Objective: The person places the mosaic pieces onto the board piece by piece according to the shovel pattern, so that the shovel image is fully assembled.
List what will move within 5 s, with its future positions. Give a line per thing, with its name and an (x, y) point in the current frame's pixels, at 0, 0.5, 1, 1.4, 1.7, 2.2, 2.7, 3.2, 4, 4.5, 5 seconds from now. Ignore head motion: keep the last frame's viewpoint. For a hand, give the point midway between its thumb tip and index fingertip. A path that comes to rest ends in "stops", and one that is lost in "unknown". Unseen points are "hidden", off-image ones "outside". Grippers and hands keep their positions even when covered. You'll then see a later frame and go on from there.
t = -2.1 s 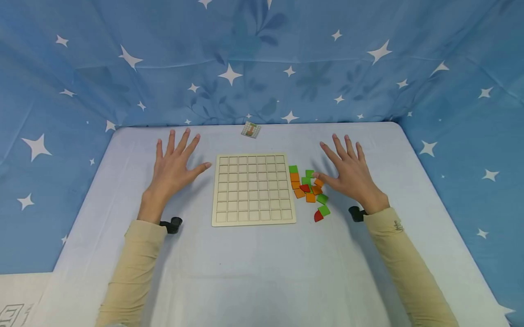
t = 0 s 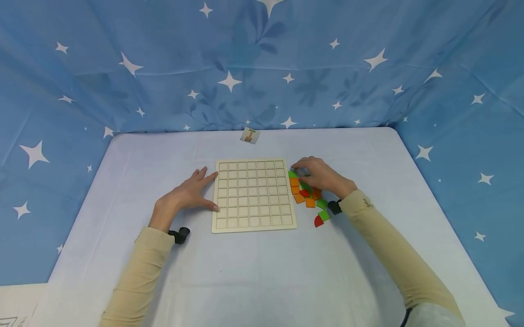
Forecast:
green square tile: (293, 174) (292, 173) (292, 172) (292, 174) (294, 173) (293, 172) (290, 170) (284, 166) (267, 165) (261, 164) (260, 165)
right hand: (298, 174) (297, 174) (296, 174) (295, 173) (297, 173) (298, 171) (296, 169) (292, 165) (273, 165) (266, 164) (265, 166)

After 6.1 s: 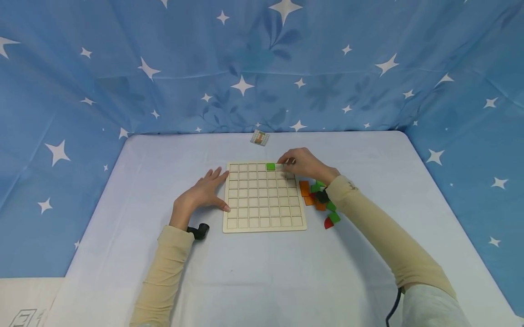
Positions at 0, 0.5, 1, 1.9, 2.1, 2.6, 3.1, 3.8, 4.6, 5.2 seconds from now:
green square tile: hidden hidden (320, 183) (320, 181) (321, 179) (322, 179) (319, 178) (303, 172) (286, 170) (273, 168)
right hand: (284, 167) (299, 170) (317, 175) (324, 180) (324, 178) (327, 178) (324, 177) (308, 173) (291, 171) (277, 169)

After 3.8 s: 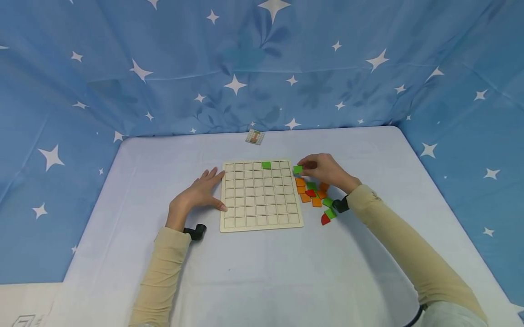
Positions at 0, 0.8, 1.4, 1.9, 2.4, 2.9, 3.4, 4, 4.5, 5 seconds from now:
green square tile: (298, 170) (281, 168) (268, 166) (262, 165) stops
right hand: (303, 170) (286, 169) (272, 167) (266, 165) (262, 165) (261, 166) (261, 167) (268, 165) (279, 166) (295, 170)

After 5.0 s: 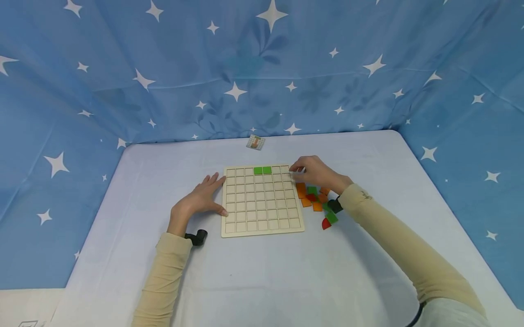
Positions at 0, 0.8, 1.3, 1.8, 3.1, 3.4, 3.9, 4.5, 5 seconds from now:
green square tile: (312, 190) (312, 190) (312, 190) (312, 190) (309, 185) (308, 182) (302, 178) (292, 175) (282, 173)
right hand: (295, 174) (310, 185) (316, 189) (316, 190) (315, 183) (315, 181) (308, 177) (297, 174) (287, 173)

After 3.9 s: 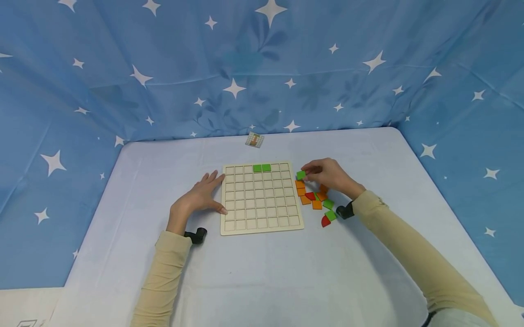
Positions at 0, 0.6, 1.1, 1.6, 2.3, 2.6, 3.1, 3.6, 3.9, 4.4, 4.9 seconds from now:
green square tile: (301, 175) (291, 173) (281, 171) (271, 168) (263, 167) (260, 166) (255, 166) (249, 167) stops
right hand: (307, 175) (297, 172) (286, 171) (277, 169) (269, 166) (265, 165) (260, 165) (253, 166) stops

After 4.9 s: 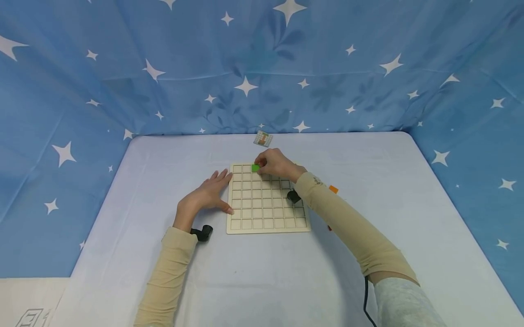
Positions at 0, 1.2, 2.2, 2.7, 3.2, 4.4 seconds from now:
right hand: (259, 169) (285, 173) (307, 180) (310, 183) (311, 185) (313, 178)

